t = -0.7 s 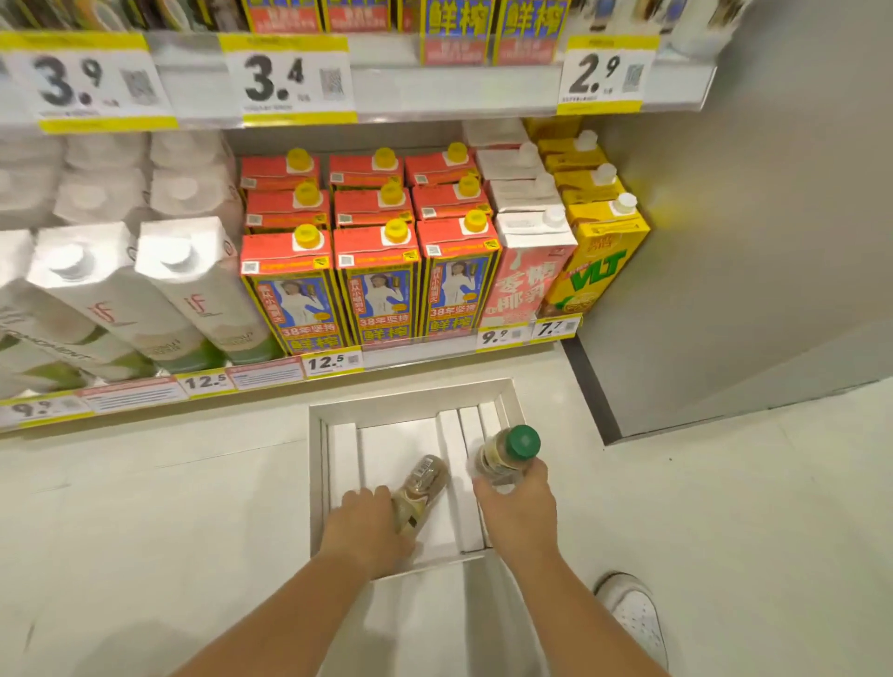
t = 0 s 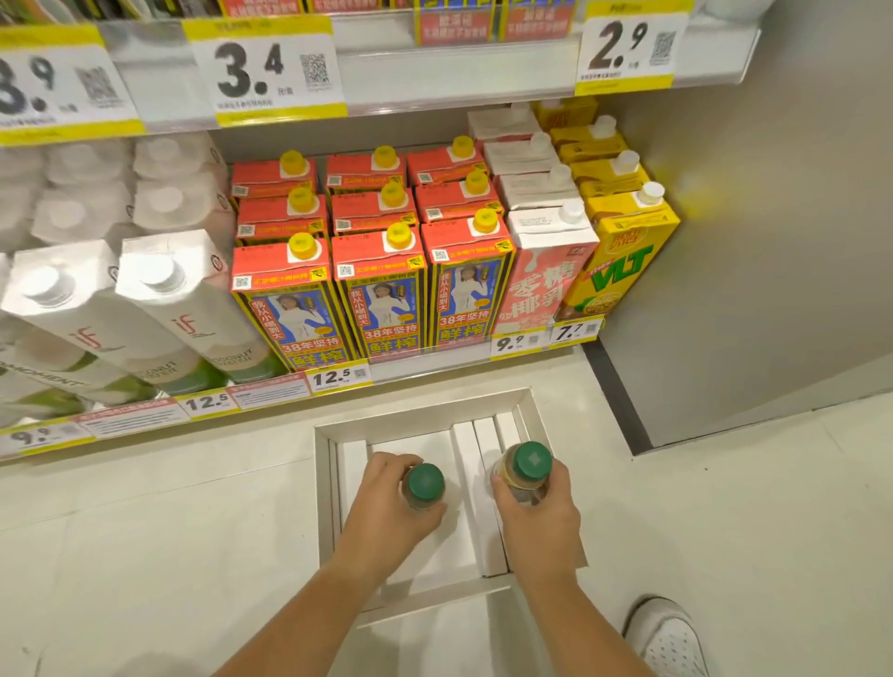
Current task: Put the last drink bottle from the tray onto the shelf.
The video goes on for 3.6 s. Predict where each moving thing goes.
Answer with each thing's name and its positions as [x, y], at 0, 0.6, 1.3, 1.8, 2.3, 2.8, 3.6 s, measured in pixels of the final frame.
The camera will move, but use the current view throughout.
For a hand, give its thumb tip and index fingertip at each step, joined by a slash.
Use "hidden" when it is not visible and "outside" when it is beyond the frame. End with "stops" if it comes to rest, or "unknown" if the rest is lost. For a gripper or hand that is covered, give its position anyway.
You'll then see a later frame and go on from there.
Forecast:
green-capped Starbucks coffee bottle: [420, 493] [419, 432] hidden hidden hidden hidden hidden
green-capped Starbucks coffee bottle: [522, 475] [519, 439] hidden hidden hidden hidden hidden
left hand: [447, 509]/[429, 469] [439, 478]/[430, 443] unknown
right hand: [496, 479]/[524, 463] [484, 466]/[509, 439] unknown

